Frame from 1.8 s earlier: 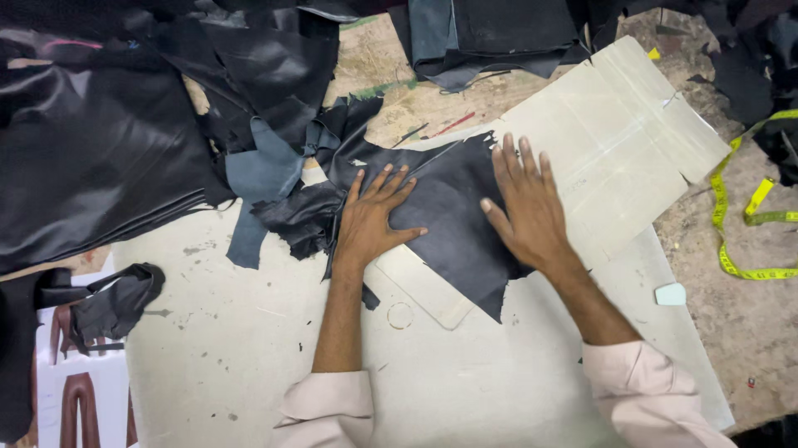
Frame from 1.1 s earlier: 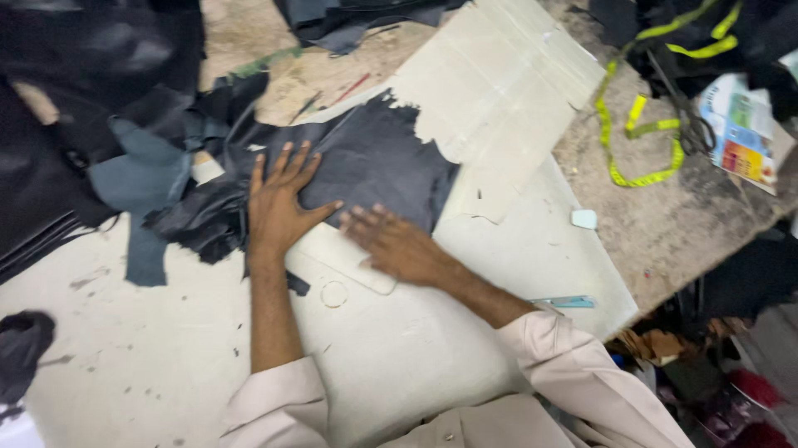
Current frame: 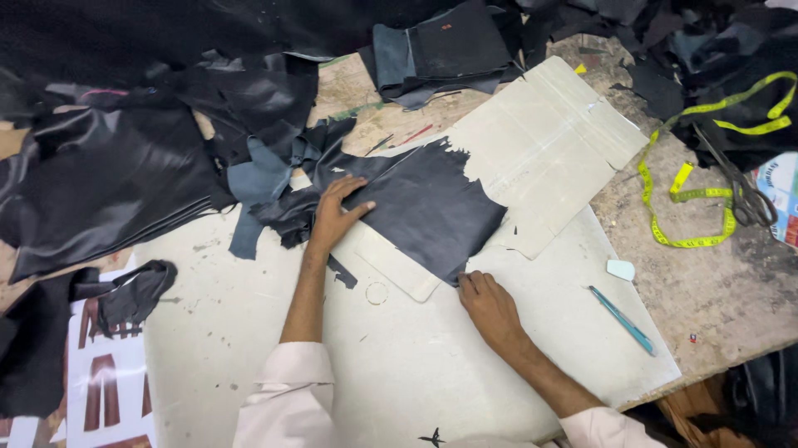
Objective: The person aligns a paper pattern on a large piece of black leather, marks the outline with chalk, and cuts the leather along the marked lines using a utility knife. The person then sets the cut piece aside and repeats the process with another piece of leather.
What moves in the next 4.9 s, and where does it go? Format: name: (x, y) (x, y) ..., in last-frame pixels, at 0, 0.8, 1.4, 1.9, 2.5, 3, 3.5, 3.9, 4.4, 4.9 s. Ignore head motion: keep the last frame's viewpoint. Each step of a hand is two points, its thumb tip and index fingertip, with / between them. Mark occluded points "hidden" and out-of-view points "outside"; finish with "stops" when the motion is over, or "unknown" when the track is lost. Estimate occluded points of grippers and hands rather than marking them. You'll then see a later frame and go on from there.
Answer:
irregular black leather piece with blue-gray back: (421, 209) (485, 403) (428, 371) (437, 373) (441, 372) (441, 372) (421, 366) (411, 358) (459, 367) (450, 370)
teal utility knife: (622, 320) (622, 320) (622, 320) (622, 320) (622, 320) (605, 302) (568, 304) (503, 298) (546, 369) (520, 288)
left hand: (374, 206)/(366, 180) (282, 426)/(284, 415) (301, 358)/(294, 336) (391, 394)/(368, 354) (374, 386)/(362, 353) (376, 384)/(360, 357) (479, 334)/(475, 307) (494, 296)/(507, 251) (497, 292)/(506, 250) (435, 300)/(445, 274)
right hand: (463, 296)/(463, 276) (632, 327)/(614, 326) (531, 321)/(532, 295) (551, 363)/(540, 350) (559, 362)/(546, 349) (595, 330)/(597, 312) (573, 328)/(571, 314) (509, 313)/(515, 305) (564, 389)/(562, 382) (536, 293)/(542, 291)

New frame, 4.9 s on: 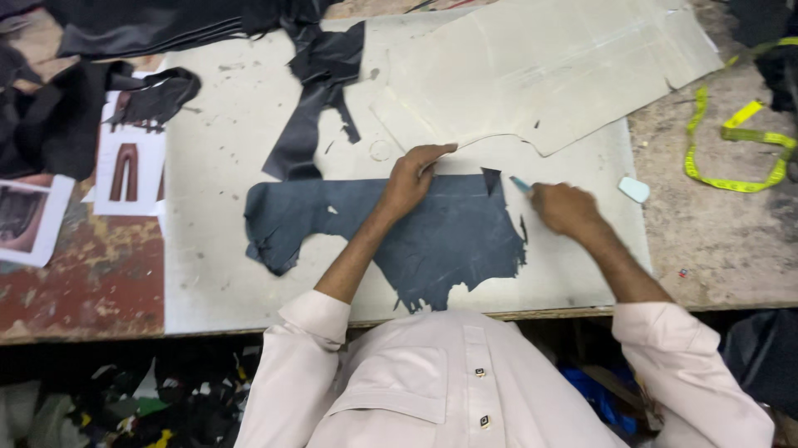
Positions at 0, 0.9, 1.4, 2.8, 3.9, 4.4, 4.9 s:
irregular black leather piece with blue-gray back: (430, 236) (412, 226) (415, 228) (411, 232) (451, 57) (455, 54) (446, 59)
teal utility knife: (524, 188) (439, 278) (564, 215) (607, 236) stops
small triangular leather scrap: (491, 179) (441, 145) (413, 126) (413, 126) hidden hidden hidden
left hand: (433, 168)/(449, 139) (406, 302)/(371, 243) (384, 276)/(373, 246) (306, 211)/(297, 187) outside (444, 72)/(442, 48) (485, 83)/(460, 41)
right hand: (536, 190)/(543, 194) (418, 288)/(402, 279) (551, 217)/(564, 202) (486, 221)/(484, 195) (479, 123)/(503, 102) (473, 133)/(496, 106) (470, 136)/(488, 111)

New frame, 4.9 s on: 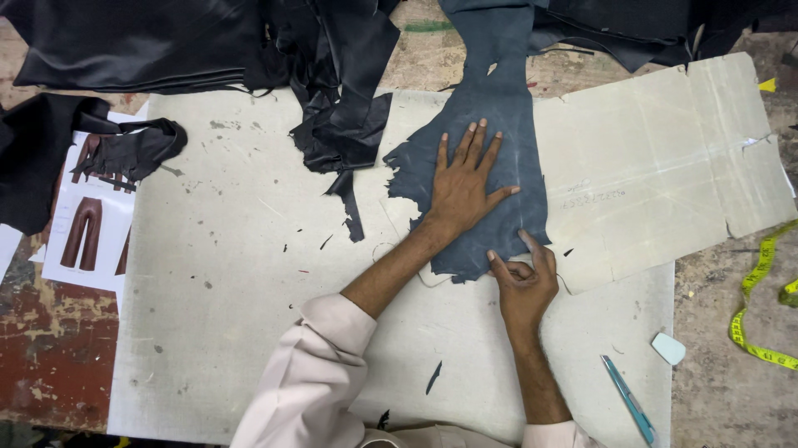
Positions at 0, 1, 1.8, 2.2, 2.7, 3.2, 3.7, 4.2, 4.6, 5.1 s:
left hand: (519, 191)/(499, 135) (489, 196)/(474, 134) (498, 206)/(484, 140) (500, 207)/(485, 141) (499, 207)/(485, 140) (499, 206)/(485, 139) (494, 206)/(483, 141) (502, 207)/(486, 139) stops
right hand: (492, 255)/(518, 230) (480, 257)/(497, 235) (501, 268)/(522, 250) (510, 271)/(525, 253) (510, 270)/(525, 252) (533, 241)/(546, 244) (506, 243)/(514, 243) (543, 246)/(549, 233) (496, 158)/(527, 117) (503, 132)/(533, 89)

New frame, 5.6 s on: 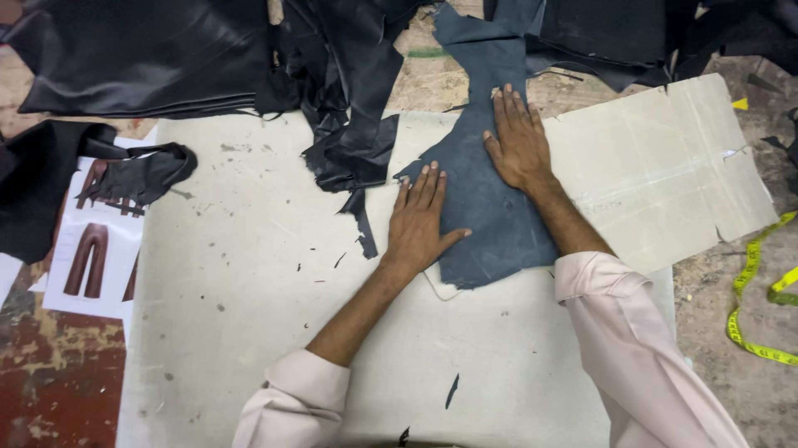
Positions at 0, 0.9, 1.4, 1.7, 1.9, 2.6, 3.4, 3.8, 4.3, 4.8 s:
irregular black leather piece with blue-gray back: (480, 187) (487, 161) (485, 170) (491, 170) (478, 163) (482, 184) (487, 180) (479, 188) (470, 187) (483, 174)
left hand: (471, 235)/(443, 171) (425, 243)/(411, 183) (427, 245)/(406, 187) (428, 244)/(406, 183) (433, 243)/(407, 182) (460, 248)/(432, 186) (458, 254)/(417, 183) stops
right hand: (486, 135)/(500, 94) (403, 141)/(409, 99) (402, 143)/(412, 100) (426, 171)/(419, 139) (459, 216)/(444, 189) (502, 267)/(506, 237) (424, 155)/(438, 115) (426, 121)/(447, 76) (483, 101)/(513, 59) (485, 253)/(478, 209)

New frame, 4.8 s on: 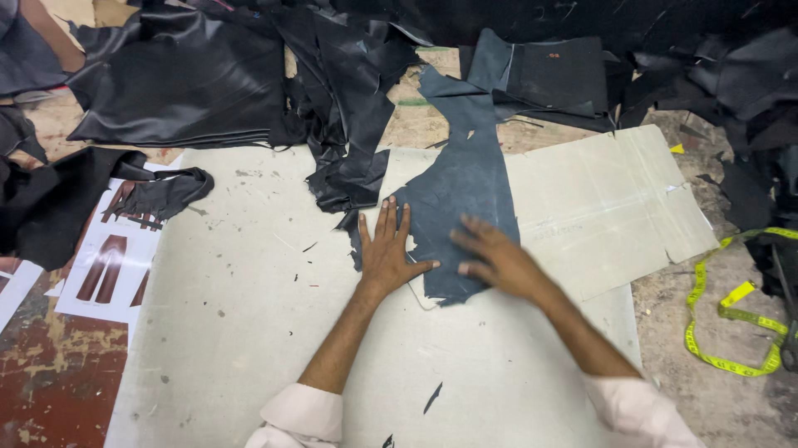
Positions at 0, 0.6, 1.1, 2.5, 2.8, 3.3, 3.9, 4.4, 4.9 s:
irregular black leather piece with blue-gray back: (461, 199) outside (527, 405) (462, 383) (456, 383) (453, 381) (435, 386) (435, 393) (438, 387)
left hand: (440, 269)/(404, 206) (371, 384)/(379, 354) (280, 441)/(282, 427) (164, 335)/(153, 349) (166, 375)/(149, 314) (323, 342)/(302, 326) (290, 353)/(279, 346) (281, 361)/(269, 349) (282, 356)/(269, 338)
right hand: (465, 269)/(458, 230) outside (658, 403)/(653, 384) (541, 444)/(548, 420) outside/(544, 434) outside/(544, 441) outside/(533, 441) outside/(548, 443) outside/(548, 437)

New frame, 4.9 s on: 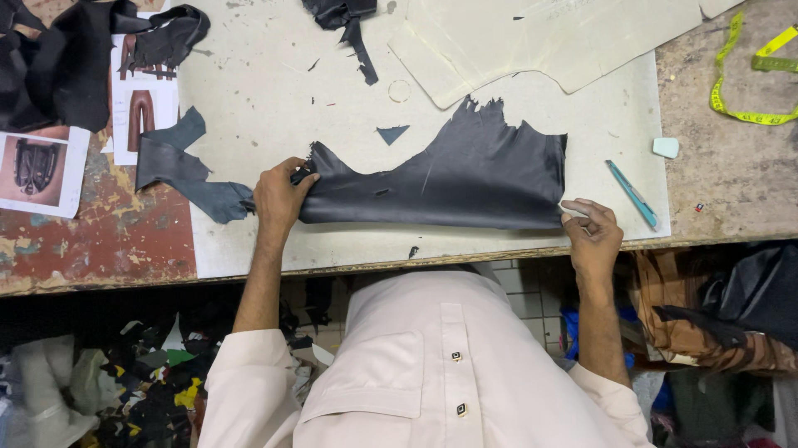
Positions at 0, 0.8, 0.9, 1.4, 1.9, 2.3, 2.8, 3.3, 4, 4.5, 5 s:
irregular black leather piece with blue-gray back: (461, 178) (460, 182) (458, 185) (455, 187) (453, 179) (457, 176) (453, 185) (445, 180) (447, 168) (457, 169) (440, 172)
pale blue tailor's chalk: (666, 147) (661, 147) (659, 145) (664, 127) (438, 209) (424, 204) (493, 244) (469, 216) (429, 198) (444, 156) (504, 140)
left hand: (318, 178)/(302, 166) (398, 195)/(398, 166) (405, 200)/(405, 168) (360, 189)/(357, 160) (359, 189)/(359, 161) (359, 189)/(359, 161) (358, 191)/(358, 162) (378, 190)/(372, 159) (407, 215)/(404, 165) (407, 216)/(405, 168) (400, 207)/(403, 171)
right hand: (563, 219)/(566, 202) (673, 164)/(668, 140) (664, 163)/(663, 143) (671, 134)/(674, 123) (441, 220)/(436, 198) (430, 215)/(424, 197) (496, 254)/(495, 231) (468, 228)/(483, 197) (423, 203)/(438, 178) (437, 160)/(454, 137) (498, 151)/(521, 132)

